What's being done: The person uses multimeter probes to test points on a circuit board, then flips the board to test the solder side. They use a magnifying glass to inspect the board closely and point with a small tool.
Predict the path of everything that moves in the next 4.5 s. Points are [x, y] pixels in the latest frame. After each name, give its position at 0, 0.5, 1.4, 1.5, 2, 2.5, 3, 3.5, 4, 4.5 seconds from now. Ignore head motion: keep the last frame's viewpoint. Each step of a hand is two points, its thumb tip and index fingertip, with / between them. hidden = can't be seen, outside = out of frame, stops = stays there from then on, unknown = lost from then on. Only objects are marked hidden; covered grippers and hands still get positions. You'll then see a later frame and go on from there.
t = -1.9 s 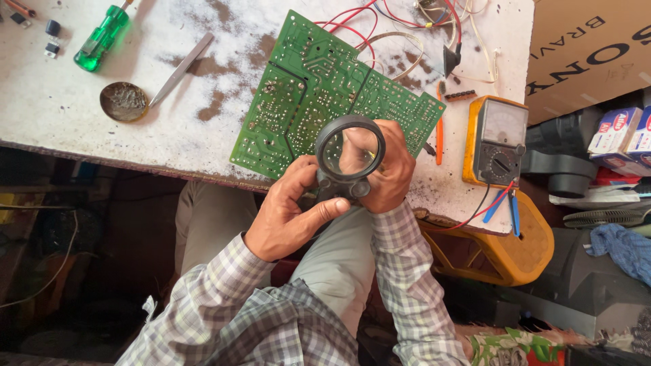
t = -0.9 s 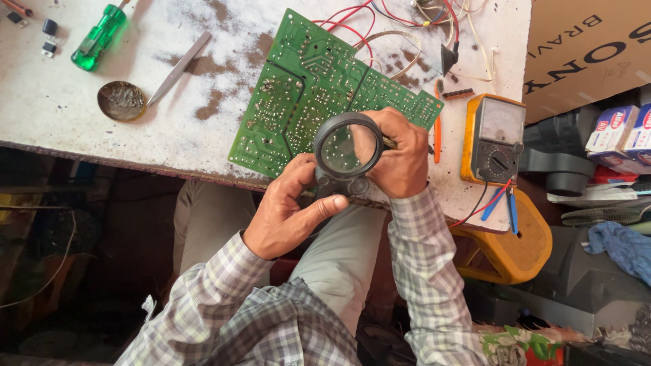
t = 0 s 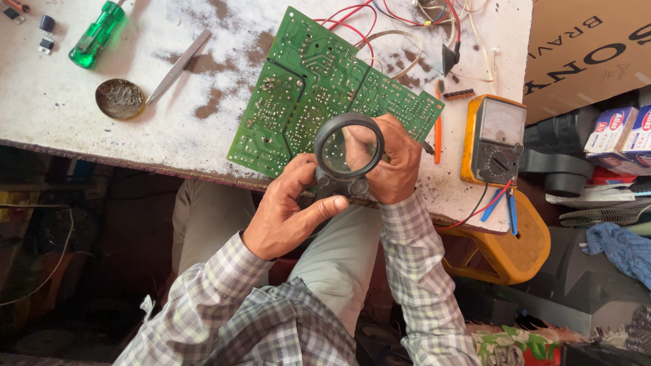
black magnifying glass: [348, 156] [347, 156] [347, 156] [346, 157] [342, 153] [329, 147] [320, 151] [320, 154] [318, 163] [302, 156]
small brass pointed tool: [380, 155] [383, 154] [382, 157] [382, 157] [378, 156] [387, 157] [397, 170] [416, 179] [414, 181] [405, 183]
left hand: [344, 205]/[340, 179] [345, 205]/[340, 179] [343, 205]/[338, 179] [343, 206]/[339, 180] [340, 204]/[339, 175] [330, 198]/[328, 169] [323, 201]/[323, 171] [320, 203]/[322, 170] [317, 213]/[318, 182] [305, 205]/[306, 171]
right hand: [349, 138]/[355, 130] [355, 138]/[359, 131] [352, 136]/[356, 130] [353, 134]/[357, 130] [348, 137]/[351, 128] [366, 144]/[373, 141] [379, 159]/[384, 154] [403, 168]/[424, 158] [400, 179]/[413, 169] [393, 177]/[404, 174]

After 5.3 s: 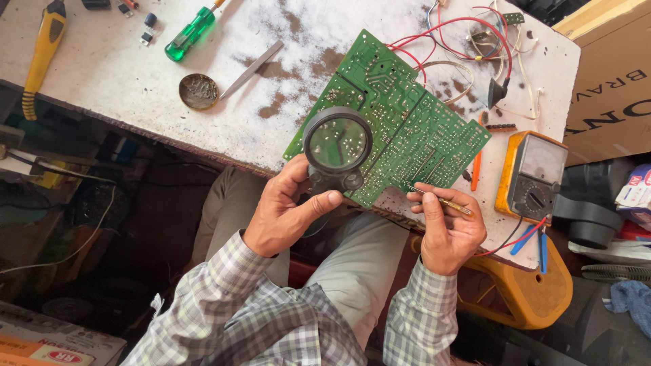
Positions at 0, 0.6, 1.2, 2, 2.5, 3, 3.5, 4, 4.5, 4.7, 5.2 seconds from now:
black magnifying glass: [337, 149] [345, 136] [346, 131] stops
small brass pointed tool: [444, 200] [440, 200] [440, 199] [388, 128] hidden hidden hidden hidden [361, 117] [360, 120] [361, 123]
left hand: [339, 197]/[341, 161] [346, 186]/[349, 158] [346, 181]/[348, 151] stops
right hand: [432, 194]/[438, 188] [430, 194]/[436, 190] [430, 193]/[436, 188] [361, 115]/[379, 113] [342, 98]/[355, 85] [340, 100]/[352, 86] [342, 102]/[355, 87] [341, 103]/[354, 89] [340, 105]/[348, 100] stops

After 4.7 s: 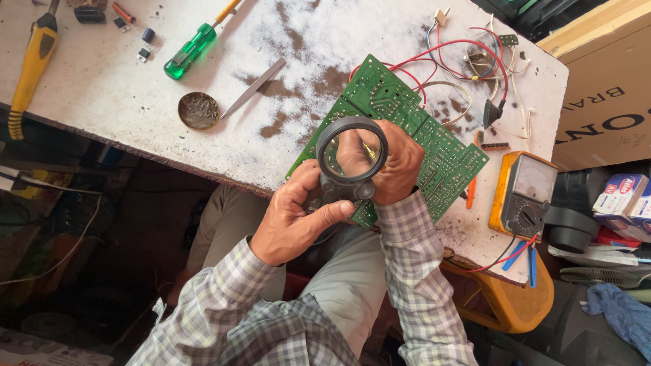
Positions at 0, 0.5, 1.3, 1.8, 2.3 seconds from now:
small brass pointed tool: [367, 151] [368, 154] [369, 154] [387, 148] [387, 147]
right hand: [347, 136]/[356, 132] [349, 136]/[360, 134] [349, 133]/[359, 134] [359, 132]/[371, 136] [358, 126]/[366, 131]

